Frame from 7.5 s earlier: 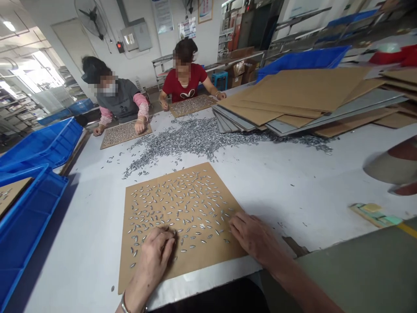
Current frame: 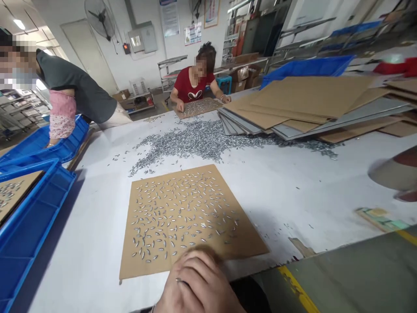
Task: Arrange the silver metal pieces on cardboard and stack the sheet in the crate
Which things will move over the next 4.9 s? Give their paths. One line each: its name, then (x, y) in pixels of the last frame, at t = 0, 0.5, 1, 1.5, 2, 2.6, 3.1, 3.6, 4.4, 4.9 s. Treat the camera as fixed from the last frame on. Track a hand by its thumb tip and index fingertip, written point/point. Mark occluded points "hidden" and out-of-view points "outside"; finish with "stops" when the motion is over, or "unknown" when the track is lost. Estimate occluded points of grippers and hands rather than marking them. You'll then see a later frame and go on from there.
handful of silver metal pieces: hidden (194, 297) (200, 289) (212, 297) (212, 297) (218, 292) (215, 288) (213, 285) (216, 285) (213, 287)

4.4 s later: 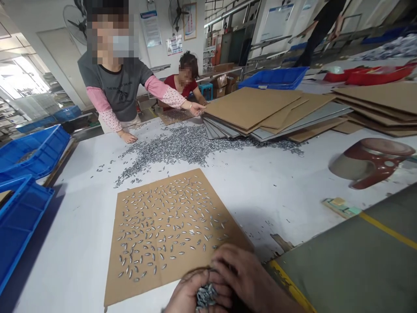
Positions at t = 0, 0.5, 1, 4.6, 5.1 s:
right hand: (217, 259)/(216, 267) (221, 230)/(223, 238) (223, 243)/(225, 254) (215, 209)/(215, 215) unknown

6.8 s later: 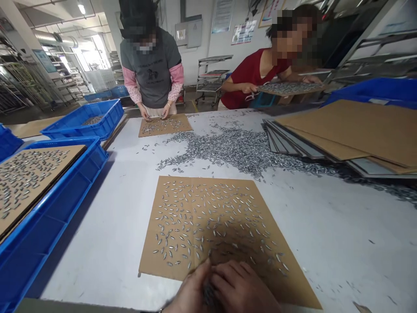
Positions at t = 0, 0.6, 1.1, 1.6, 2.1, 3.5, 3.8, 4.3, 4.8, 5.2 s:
handful of silver metal pieces: (210, 295) (201, 284) (200, 285) (202, 291) (204, 295) (210, 292) (204, 293) (207, 291) stops
left hand: (208, 260)/(218, 275) (204, 256)/(217, 269) (201, 257)/(212, 272) (202, 255)/(211, 267) (200, 255)/(219, 280) (208, 255)/(226, 277) (202, 254)/(220, 277) (206, 254)/(224, 276) (205, 255)/(223, 278) (200, 252)/(215, 269)
right hand: (220, 283)/(213, 283) (214, 229)/(214, 236) (205, 220)/(203, 227) (212, 270)/(207, 276) (208, 223)/(207, 230) (221, 254)/(216, 264) (212, 231)/(209, 239) (223, 226)/(218, 231) (211, 226)/(211, 234) (212, 266)/(206, 269)

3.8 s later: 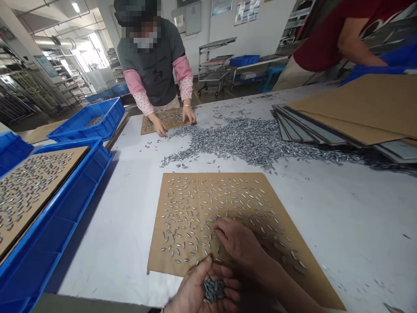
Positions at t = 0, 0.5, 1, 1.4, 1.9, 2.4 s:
left hand: (210, 252)/(230, 274) (214, 252)/(233, 273) (212, 252)/(233, 275) (208, 250)/(225, 266) (213, 254)/(220, 268) (212, 257)/(213, 271)
right hand: (219, 227)/(217, 235) (231, 222)/(226, 227) (218, 222)/(219, 230) (221, 263)/(214, 266) unknown

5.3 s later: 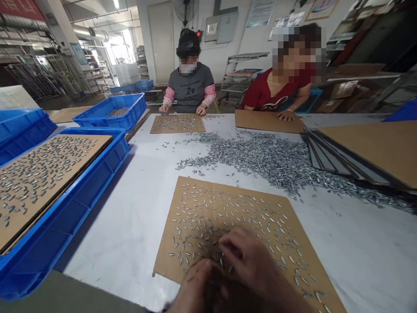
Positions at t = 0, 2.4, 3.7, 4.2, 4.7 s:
handful of silver metal pieces: hidden (227, 294) hidden (207, 264) (213, 270)
right hand: (220, 245)/(218, 251) (239, 280)/(233, 283) (243, 277)/(239, 285) (234, 211)/(235, 220) (233, 213)/(233, 220)

